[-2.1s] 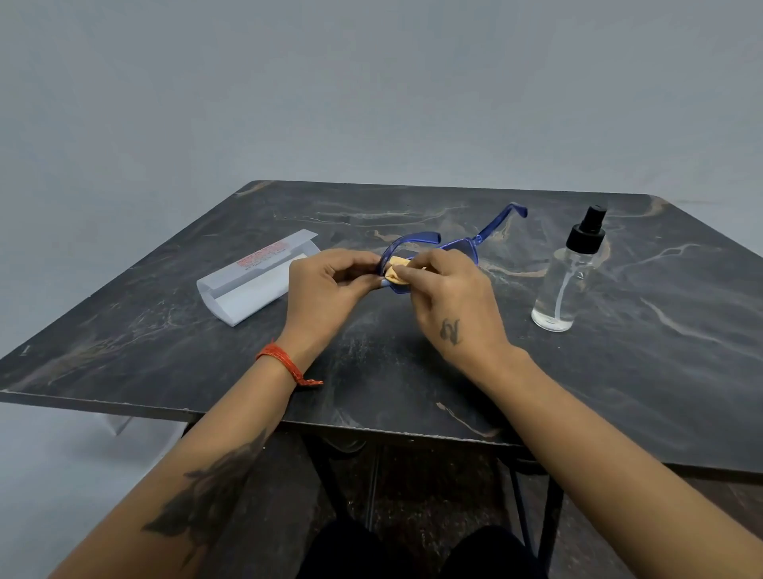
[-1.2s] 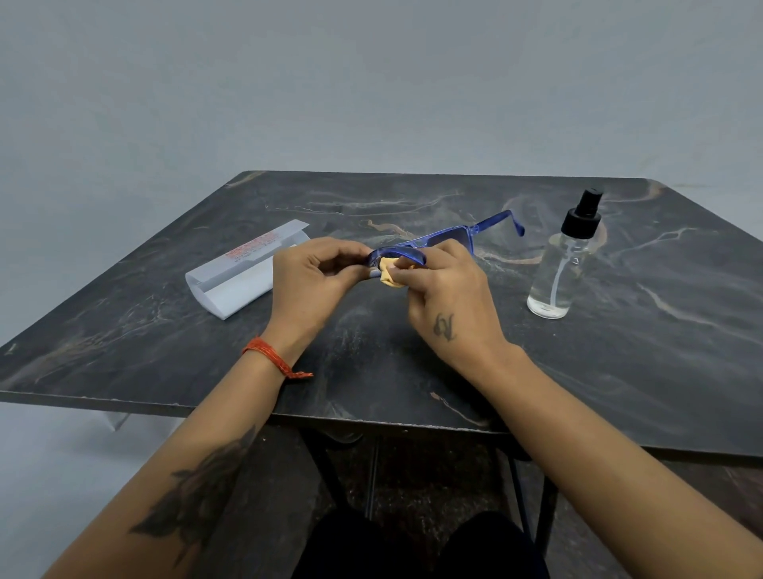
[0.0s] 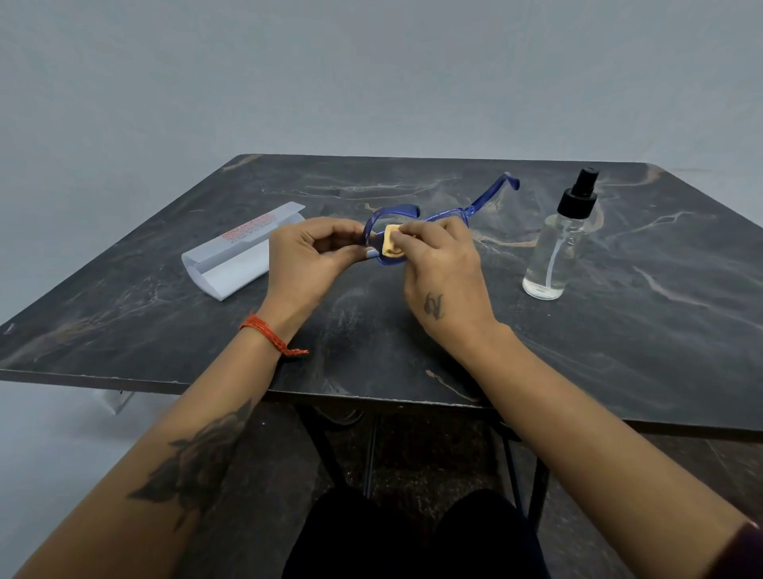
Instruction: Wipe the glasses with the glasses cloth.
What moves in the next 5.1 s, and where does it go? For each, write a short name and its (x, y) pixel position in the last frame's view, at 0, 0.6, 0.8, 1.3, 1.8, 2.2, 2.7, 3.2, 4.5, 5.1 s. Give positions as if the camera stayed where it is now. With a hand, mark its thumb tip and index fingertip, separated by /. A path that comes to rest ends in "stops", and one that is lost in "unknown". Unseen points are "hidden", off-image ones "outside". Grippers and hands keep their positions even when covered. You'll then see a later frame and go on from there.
blue sunglasses: (420, 223) (418, 224) (417, 226) (407, 240) (410, 229) (414, 241) (422, 216) stops
yellow glasses cloth: (392, 241) (394, 251) (393, 250) (399, 268) (382, 259) (397, 265) (399, 247) (406, 231) (399, 250) (388, 237)
left hand: (370, 249)/(367, 219) (367, 248)/(365, 219) (374, 253)/(370, 223) (370, 257)/(370, 237) (369, 256)/(368, 228) (370, 262)/(373, 235) (381, 234)/(383, 214) (378, 236)/(375, 230) (376, 238)/(373, 227) (380, 240)/(378, 221)
right hand: (415, 255)/(400, 238) (415, 257)/(402, 250) (418, 258)/(398, 243) (411, 261)/(403, 265) (397, 269)/(381, 254) (420, 272)/(404, 265) (418, 252)/(400, 248) (425, 235)/(410, 227) (423, 250)/(401, 252) (409, 253)/(386, 232)

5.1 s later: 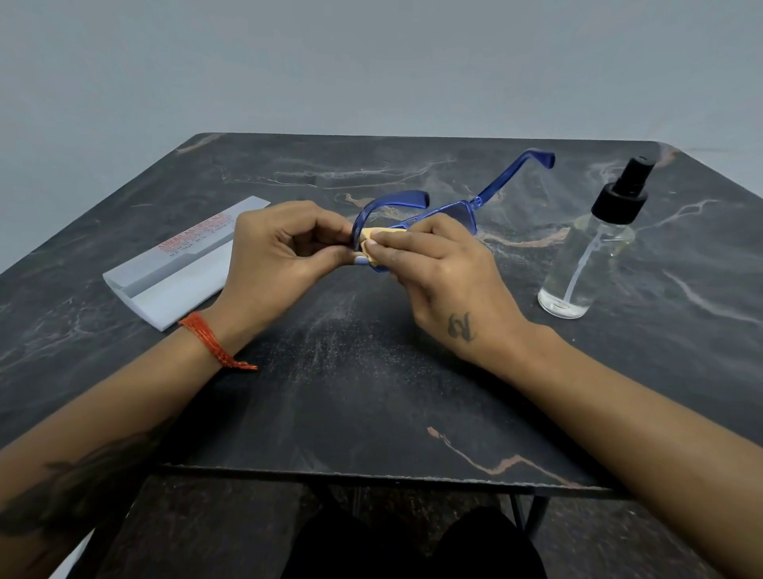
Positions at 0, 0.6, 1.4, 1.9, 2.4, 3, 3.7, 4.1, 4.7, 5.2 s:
yellow glasses cloth: (376, 244) (383, 234) (384, 242) (379, 248) (377, 243) (387, 258) (375, 259) (386, 241) (391, 250) (394, 233)
right hand: (401, 263)/(373, 238) (401, 254)/(386, 230) (404, 259)/(396, 241) (401, 256)/(378, 248) (394, 256)/(370, 238) (414, 266)/(404, 269) (404, 245)/(380, 250) (414, 250)/(389, 232) (411, 262)/(402, 260) (421, 246)/(397, 227)

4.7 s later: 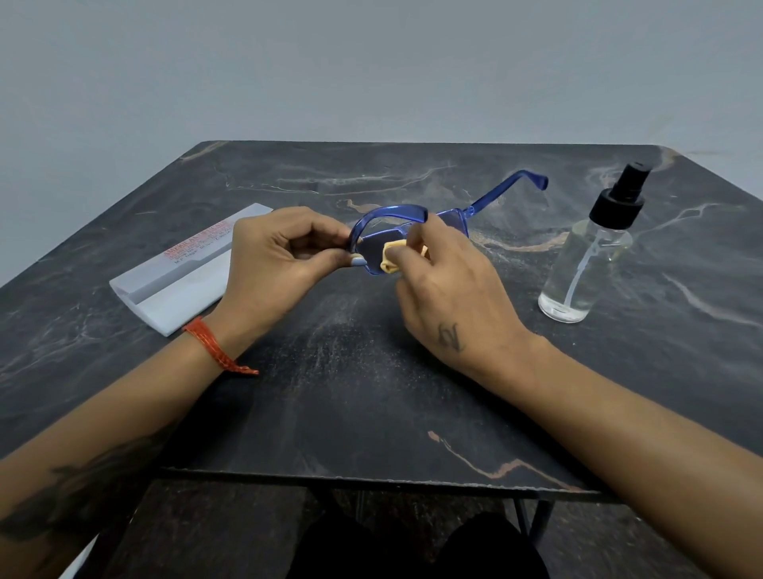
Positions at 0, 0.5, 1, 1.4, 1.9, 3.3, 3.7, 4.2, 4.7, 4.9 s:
yellow glasses cloth: (393, 255) (397, 239) (379, 250) (384, 258) (381, 249) (393, 243) (377, 253) (384, 262) (395, 243) (393, 255)
right hand: (414, 266)/(405, 265) (424, 251)/(399, 232) (395, 265)/(370, 241) (414, 260)/(373, 261) (412, 263)/(363, 245) (412, 272)/(398, 247) (399, 268)/(365, 243) (403, 273)/(384, 265) (426, 281)/(399, 236) (411, 274)/(396, 260)

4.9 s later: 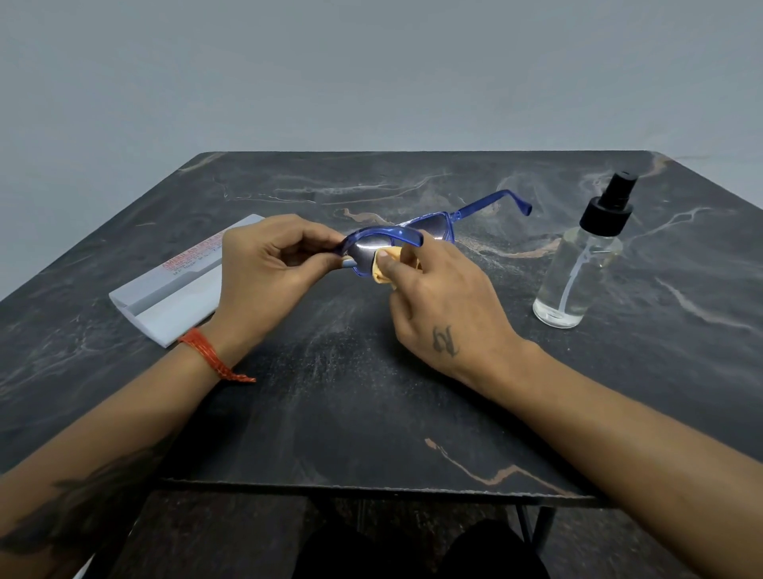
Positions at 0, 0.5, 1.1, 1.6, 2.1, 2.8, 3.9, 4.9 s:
right hand: (404, 282)/(389, 268) (409, 290)/(387, 248) (416, 290)/(390, 244) (399, 285)/(364, 252) (395, 284)/(372, 268) (399, 287)/(389, 273) (408, 295)/(390, 247) (395, 278)/(374, 264)

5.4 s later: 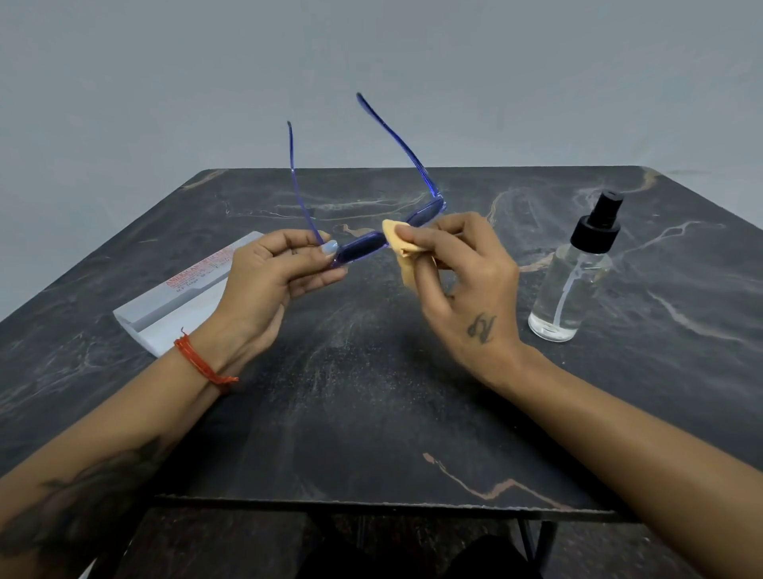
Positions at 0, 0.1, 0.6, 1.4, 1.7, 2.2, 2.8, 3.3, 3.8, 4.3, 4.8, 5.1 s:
blue sunglasses: (384, 232) (389, 228) (410, 241) (411, 240) (414, 233) (397, 242) (402, 243) (408, 239) (394, 244) (401, 245) (385, 251) (404, 241)
yellow glasses cloth: (403, 246) (390, 249) (377, 273) (389, 261) (377, 255) (396, 253) (382, 280) (367, 262) (389, 253) (368, 272) (387, 249) (365, 257)
left hand: (332, 253)/(329, 242) (337, 257)/(342, 250) (351, 278)/(374, 272) (350, 277)/(371, 270) (351, 276)/(371, 270) (345, 272)/(359, 267) (343, 284)/(363, 278) (346, 287)/(366, 283) (345, 282)/(361, 275) stops
right hand: (421, 245)/(407, 225) (408, 253)/(396, 230) (403, 260)/(375, 265) (419, 270)/(391, 257) (404, 274)/(376, 246) (419, 261)/(399, 250) (396, 279)/(381, 275) (389, 277)/(365, 249) (411, 268)/(390, 248) (396, 286)/(365, 273) (409, 268)/(386, 242) (398, 282)/(365, 254)

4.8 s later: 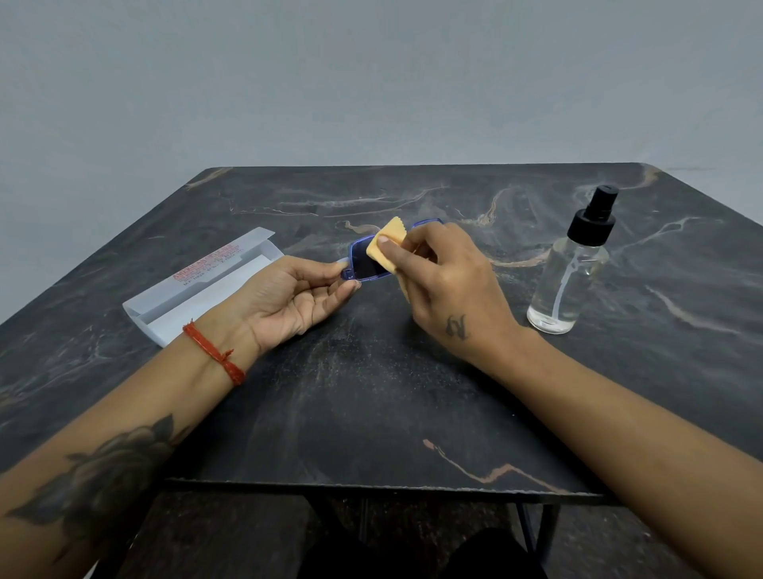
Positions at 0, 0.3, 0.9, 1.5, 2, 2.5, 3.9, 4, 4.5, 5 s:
blue sunglasses: (386, 246) (405, 237) (390, 240) (382, 249) (395, 242) (395, 237) (392, 238) (395, 245) (390, 249) (388, 243)
yellow glasses cloth: (387, 245) (367, 252) (377, 271) (401, 248) (375, 245) (368, 266) (429, 236) (423, 242) stops
left hand: (345, 274)/(360, 268) (346, 274)/(360, 269) (346, 277)/(362, 272) (345, 276)/(360, 270) (344, 275)/(359, 270) (344, 274)/(359, 266) (352, 261)/(354, 245) (352, 263)/(354, 249) (343, 260)/(344, 244) (345, 256)/(343, 240)
right hand: (409, 263)/(387, 238) (398, 277)/(366, 249) (416, 273)/(378, 275) (441, 259)/(403, 249) (411, 272)/(376, 244) (407, 283)/(370, 271) (448, 244)/(438, 232) (437, 250)/(429, 236) (447, 262)/(434, 259) (445, 270)/(437, 262)

